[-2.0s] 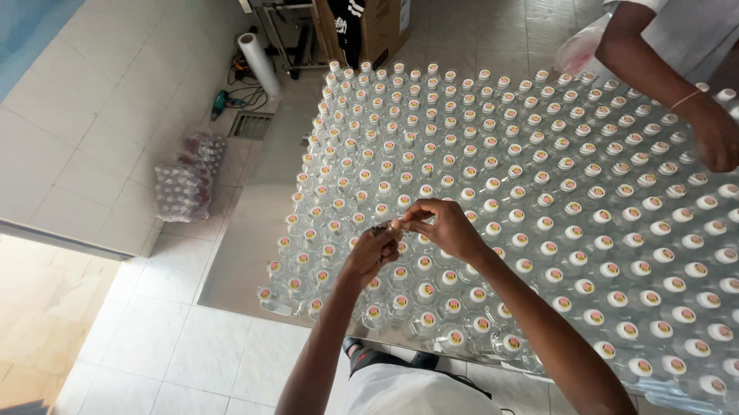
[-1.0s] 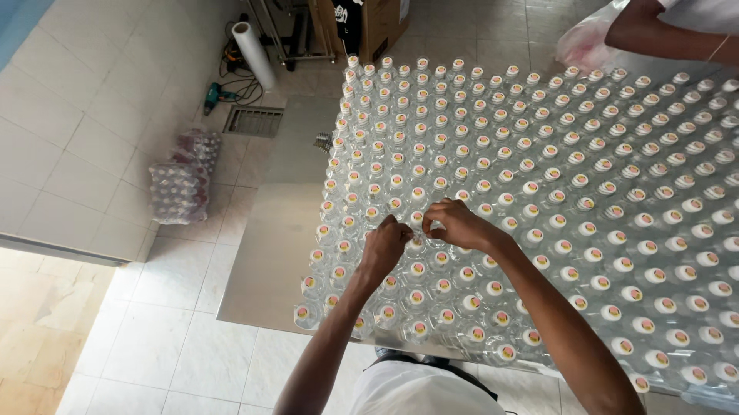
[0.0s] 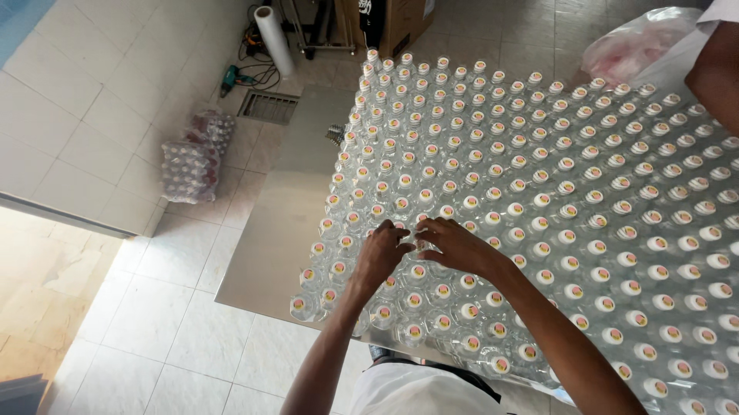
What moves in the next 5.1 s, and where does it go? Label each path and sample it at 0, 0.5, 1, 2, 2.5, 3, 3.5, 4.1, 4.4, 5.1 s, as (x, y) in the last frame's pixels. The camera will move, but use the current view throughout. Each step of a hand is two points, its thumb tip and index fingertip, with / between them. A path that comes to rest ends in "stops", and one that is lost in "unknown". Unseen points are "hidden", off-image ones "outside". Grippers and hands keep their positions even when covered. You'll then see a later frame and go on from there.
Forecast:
stack of printed plastic cap seals: hidden hidden (380, 239) (374, 261) (358, 242) (360, 248) (355, 246) (366, 240) (366, 239) hidden
clear plastic cap seal: hidden hidden hidden hidden (387, 238) (383, 246) (387, 243) (392, 244) (392, 244) (393, 252)
left hand: (412, 247)/(410, 237) (416, 255)/(417, 241) (404, 234)/(404, 226) (363, 234)/(376, 224) (374, 234)/(382, 237) (385, 244)/(385, 258) (380, 238)/(377, 251) (387, 239)/(382, 241) (387, 242)/(387, 241) (383, 251)/(387, 256)
right hand: (419, 259)/(419, 243) (427, 257)/(420, 235) (423, 260)/(417, 238) (381, 254)/(381, 245) (390, 248)/(389, 238) (386, 253)/(387, 246) (392, 253)/(393, 248) (398, 249)/(399, 247) (400, 247)/(400, 246) (397, 255)/(401, 254)

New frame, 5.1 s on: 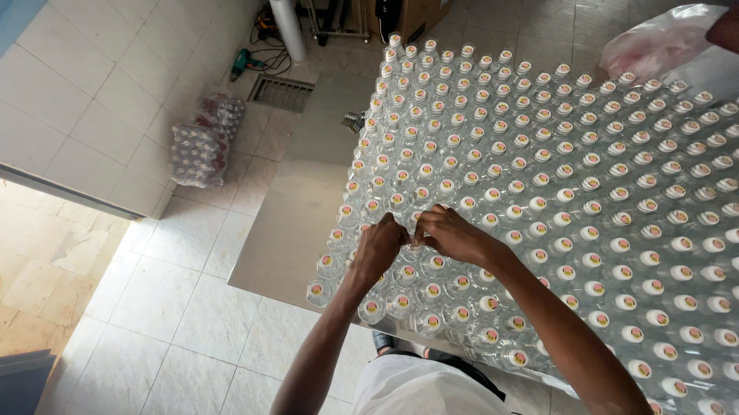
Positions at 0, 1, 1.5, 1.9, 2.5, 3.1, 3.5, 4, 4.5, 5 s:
stack of printed plastic cap seals: hidden (376, 226) (403, 240) (430, 245) (450, 216) (444, 207) (441, 208) (442, 207) (438, 209) (434, 211)
clear plastic cap seal: hidden hidden hidden hidden (480, 222) (478, 214) (467, 214) (471, 213) (471, 219) (465, 225)
left hand: (402, 240)/(406, 245) (390, 227)/(389, 220) (395, 212)/(414, 205) (419, 214)/(440, 212) (478, 214)/(474, 221) (475, 211)/(469, 210) (465, 208)/(461, 207) (471, 208)/(467, 209) (467, 216)/(465, 217) (457, 226)/(457, 227)
right hand: (417, 244)/(422, 243) (417, 255)/(406, 238) (407, 240)/(414, 230) (441, 238)/(441, 232) (488, 227)/(489, 219) (484, 221)/(488, 216) (476, 219)/(474, 214) (476, 218)/(480, 209) (477, 223)/(480, 220) (471, 233)/(474, 230)

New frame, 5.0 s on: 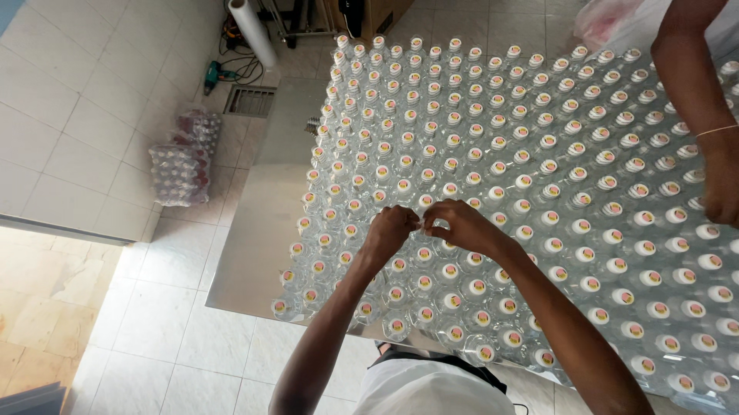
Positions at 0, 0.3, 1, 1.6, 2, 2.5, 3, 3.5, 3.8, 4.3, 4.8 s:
stack of printed plastic cap seals: (388, 214) (385, 216) (382, 240) (376, 238) (363, 210) (376, 197) hidden hidden hidden hidden (345, 214)
clear plastic cap seal: hidden hidden hidden (388, 226) (394, 209) (402, 203) (401, 201) (400, 203) (399, 208) (400, 209) hidden
left hand: (416, 225)/(417, 226) (400, 219)/(405, 215) (370, 212)/(388, 211) (363, 213)/(380, 210) (375, 200)/(388, 205) (401, 204)/(400, 200) (396, 197)/(398, 197) (396, 200)/(399, 200) (396, 205)/(396, 205) (391, 214)/(391, 207) (335, 186)/(353, 175)
right hand: (425, 233)/(428, 229) (425, 235)/(417, 211) (387, 238)/(392, 230) (388, 234)/(389, 221) (402, 217)/(403, 211) (408, 206)/(411, 203) (411, 202)/(414, 200) (410, 204)/(414, 204) (406, 210)/(411, 208) (403, 221)/(396, 200) (373, 207)/(372, 201)

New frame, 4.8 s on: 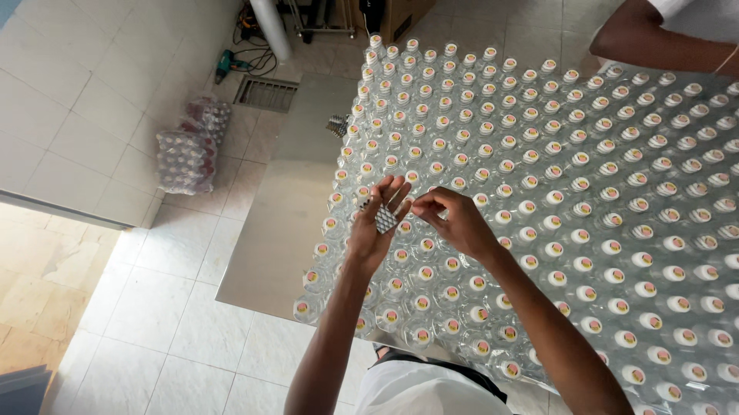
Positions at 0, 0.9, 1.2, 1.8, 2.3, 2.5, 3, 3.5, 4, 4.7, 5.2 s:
stack of printed plastic cap seals: (383, 218) (399, 247) (398, 257) (348, 189) (342, 152) (346, 151) (338, 151) (331, 151) (297, 196) (388, 225) (441, 212)
clear plastic cap seal: hidden hidden (411, 245) (375, 186) (366, 156) (364, 155) (362, 160) (360, 163) hidden hidden hidden
clear plastic cap seal: hidden hidden hidden hidden hidden hidden hidden hidden hidden (412, 209) (474, 217)
left hand: (375, 188)/(393, 178) (386, 223)/(406, 215) (387, 234)/(403, 228) (369, 184)/(374, 187) (362, 152)/(360, 149) (359, 152)/(361, 149) (358, 160)/(360, 159) (342, 151)/(347, 149) (305, 181)/(316, 175) (383, 197)/(398, 197) (469, 215)/(472, 215)
right hand: (414, 212)/(412, 206) (413, 241)/(416, 229) (415, 253)/(417, 244) (379, 191)/(381, 187) (372, 160)/(374, 155) (371, 158)/(373, 155) (367, 166)/(369, 165) (367, 173)/(361, 163) (360, 169)/(348, 152) (415, 213)/(419, 209) (481, 225)/(485, 218)

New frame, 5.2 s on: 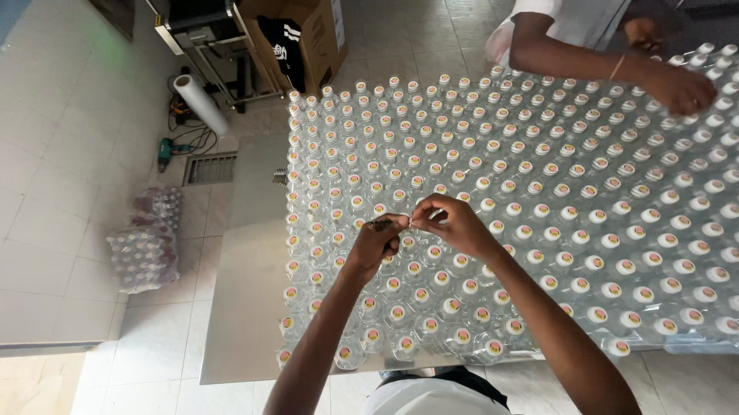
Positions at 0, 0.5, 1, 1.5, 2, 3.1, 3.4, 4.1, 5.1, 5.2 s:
stack of printed plastic cap seals: (380, 226) (359, 198) hidden hidden hidden (291, 254) (305, 257) (334, 243) (325, 208) (324, 205)
clear plastic cap seal: (410, 221) (384, 197) (377, 203) (377, 206) (376, 209) (359, 226) (359, 226) hidden hidden hidden
left hand: (404, 221)/(407, 221) (378, 196)/(377, 193) (370, 201)/(373, 201) (374, 214)/(375, 202) (372, 215)/(376, 206) (307, 243)/(315, 235) (313, 240)/(319, 233) (316, 225)/(330, 212) (346, 202)/(348, 205) (345, 198)/(348, 202)
right hand: (414, 226)/(415, 218) (390, 203)/(393, 198) (385, 204)/(386, 200) (385, 207)/(386, 205) (385, 212)/(381, 203) (383, 223)/(375, 210) (381, 223)/(373, 213) (336, 243)/(340, 233) (352, 201)/(348, 190) (353, 197)/(345, 186)

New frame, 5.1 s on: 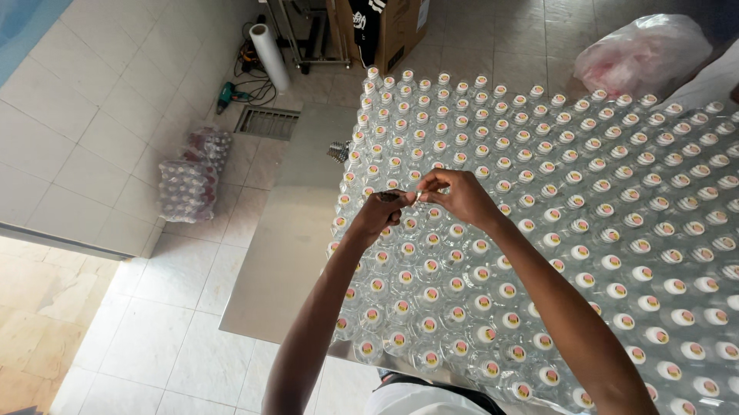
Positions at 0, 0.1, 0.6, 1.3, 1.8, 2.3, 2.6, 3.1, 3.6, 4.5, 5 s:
stack of printed plastic cap seals: (387, 197) (386, 194) (384, 185) hidden hidden hidden hidden (358, 198) (399, 276) (435, 289) (444, 240)
clear plastic cap seal: (417, 196) (416, 193) (414, 181) (416, 188) (411, 196) (412, 198) (412, 200) (411, 200) hidden hidden hidden
clear plastic cap seal: hidden hidden hidden hidden hidden hidden hidden hidden hidden (456, 282) (478, 247)
left hand: (411, 198)/(411, 201) (410, 193)/(411, 197) (407, 185)/(408, 184) (411, 187)/(410, 187) (406, 197)/(407, 198) (404, 205)/(404, 201) (400, 202)/(399, 197) (379, 191)/(387, 187) (394, 248)/(414, 242) (448, 272)/(455, 282) (472, 245)/(470, 241)
right hand: (420, 199)/(420, 188) (422, 195)/(418, 182) (421, 181)/(420, 174) (422, 190)/(426, 186) (418, 201)/(420, 198) (417, 204)/(415, 192) (413, 206)/(414, 193) (414, 207)/(411, 200) (400, 272)/(406, 262) (458, 293)/(463, 280) (483, 256)/(488, 243)

